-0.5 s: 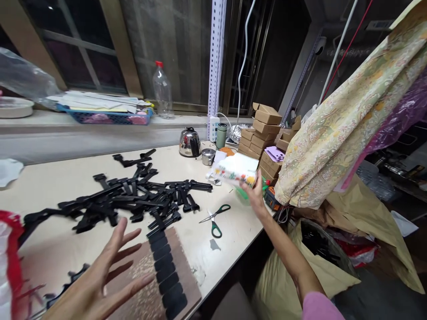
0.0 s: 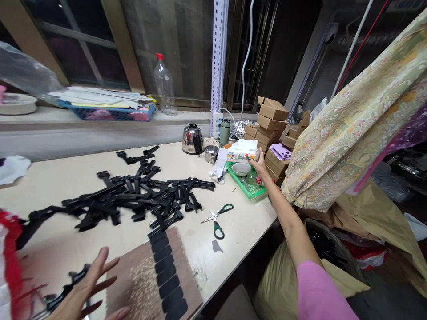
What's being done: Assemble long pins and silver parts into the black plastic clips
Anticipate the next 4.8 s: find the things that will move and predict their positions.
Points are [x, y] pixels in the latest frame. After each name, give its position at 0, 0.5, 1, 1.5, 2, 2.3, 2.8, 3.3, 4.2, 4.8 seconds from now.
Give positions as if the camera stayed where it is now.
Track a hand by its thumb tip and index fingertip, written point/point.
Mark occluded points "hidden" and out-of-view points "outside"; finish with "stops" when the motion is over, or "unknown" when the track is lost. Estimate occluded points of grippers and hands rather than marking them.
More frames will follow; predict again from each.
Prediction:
black plastic clip with pin: [79, 276] [79, 276] [79, 276] [73, 269] [87, 264] [99, 261] outside outside outside outside

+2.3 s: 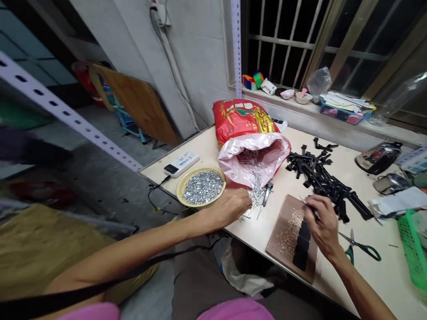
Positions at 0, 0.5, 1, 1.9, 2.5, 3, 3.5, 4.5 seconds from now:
black plastic clip with pin: [312, 210] [292, 223] [268, 212] [262, 207] [265, 212] [272, 219] [276, 221] [351, 251]
left hand: [242, 196]/[242, 201] [202, 185]/[202, 188] [200, 179]/[197, 183] [253, 198]/[249, 196] [263, 205]/[256, 204] [274, 217]/[267, 213] [280, 220]/[271, 216] [285, 239]/[286, 221]
right hand: [305, 206]/[299, 202] [283, 219]/[276, 216] [259, 207]/[253, 205] [263, 209]/[253, 196] [266, 215]/[259, 205] [271, 218]/[272, 219] [275, 220]/[274, 222] [319, 222]/[317, 222]

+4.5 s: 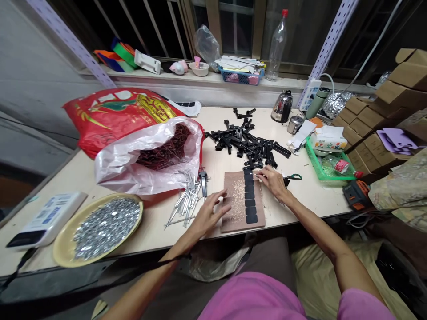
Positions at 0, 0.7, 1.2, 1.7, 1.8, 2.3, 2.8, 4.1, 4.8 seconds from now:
black plastic clip with pin: [283, 181] [283, 191] [279, 190] [281, 194] [282, 195] [289, 212] hidden hidden hidden
black plastic clip with pin: [204, 183] [204, 183] [204, 183] [204, 183] [204, 183] [204, 183] [204, 183] [194, 191] [200, 197]
left hand: [229, 206]/[228, 191] [237, 214]/[237, 194] [238, 213]/[236, 192] [238, 213]/[236, 192] [239, 213]/[236, 192] [239, 202]/[237, 186] [188, 180]/[187, 185] [101, 220]/[103, 225] [99, 214]/[93, 219]
right hand: [256, 175]/[255, 176] [253, 178]/[255, 184] [254, 193]/[254, 200] [255, 206]/[258, 211] [254, 207]/[257, 211] [253, 218]/[254, 222] [227, 246]/[225, 261] [183, 193]/[178, 194] [187, 198]/[180, 198]

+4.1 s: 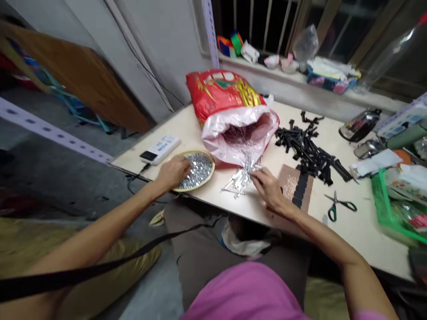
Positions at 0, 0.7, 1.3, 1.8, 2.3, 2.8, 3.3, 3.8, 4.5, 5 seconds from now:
black plastic clip with pin: [258, 178] [263, 186] [258, 179] [261, 182] [264, 187] [265, 190] [268, 191] [315, 206] [327, 220] [333, 208]
left hand: [186, 168]/[185, 172] [194, 165]/[190, 167] [251, 176]/[247, 172] [258, 179]/[254, 178] [263, 184]/[258, 184] [267, 188]/[261, 188] [268, 188]/[263, 188] [270, 180]/[268, 178] [280, 213]/[288, 196] [278, 213]/[286, 196]
right hand: [250, 176]/[244, 175] [254, 182]/[248, 180] [255, 180]/[247, 175] [261, 181]/[256, 181] [263, 186]/[263, 189] [263, 189]/[264, 191] [265, 192]/[265, 189] [284, 192]/[282, 192] [297, 219]/[295, 221] [303, 200]/[299, 204]

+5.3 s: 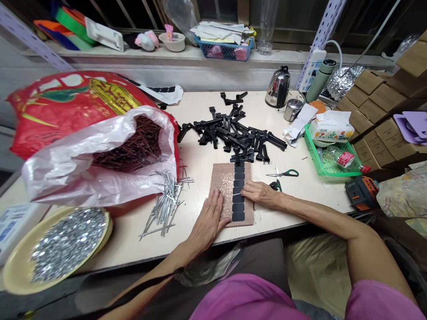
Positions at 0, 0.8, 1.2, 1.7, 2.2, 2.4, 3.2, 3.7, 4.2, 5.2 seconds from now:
black plastic clip with pin: [275, 186] [226, 248] hidden hidden hidden hidden hidden hidden hidden hidden
bunch of black plastic clips: hidden hidden hidden hidden [209, 164] [191, 160] [185, 154] [202, 155] [184, 157] [146, 170]
left hand: [227, 217]/[223, 196] [122, 224]/[133, 211] [133, 220]/[146, 214] [159, 200]/[171, 196] [202, 166]/[208, 153] [194, 161]/[201, 159] [193, 156]/[196, 162] [203, 160]/[209, 153] [192, 156]/[196, 156] [159, 170]/[171, 158]
right hand: [243, 191]/[245, 194] [216, 235]/[217, 243] [180, 243]/[189, 247] [223, 145]/[227, 143] [210, 158]/[211, 160] [213, 137]/[220, 145] [224, 135]/[228, 133] [204, 139]/[211, 148] [214, 127]/[215, 127] [175, 180]/[177, 178]

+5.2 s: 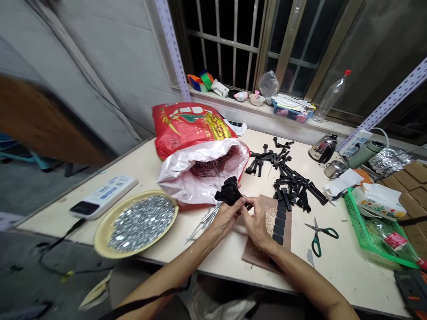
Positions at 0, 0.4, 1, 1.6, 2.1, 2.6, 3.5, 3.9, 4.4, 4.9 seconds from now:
bunch of black plastic clips: [229, 191] [146, 208] [77, 233] [180, 239] [196, 235] [198, 233] [201, 229] [186, 227] [197, 227] [212, 228]
left hand: [245, 196]/[243, 185] [174, 211]/[170, 205] [121, 225]/[122, 216] [194, 242]/[193, 234] [206, 241]/[204, 231] unknown
right hand: [240, 205]/[240, 204] [193, 210]/[188, 213] [177, 211]/[178, 212] [229, 216]/[227, 219] [205, 223]/[203, 217] [215, 234]/[219, 238] [210, 224]/[204, 222] [225, 222]/[224, 225] [249, 228]/[233, 218] [208, 221]/[209, 220]

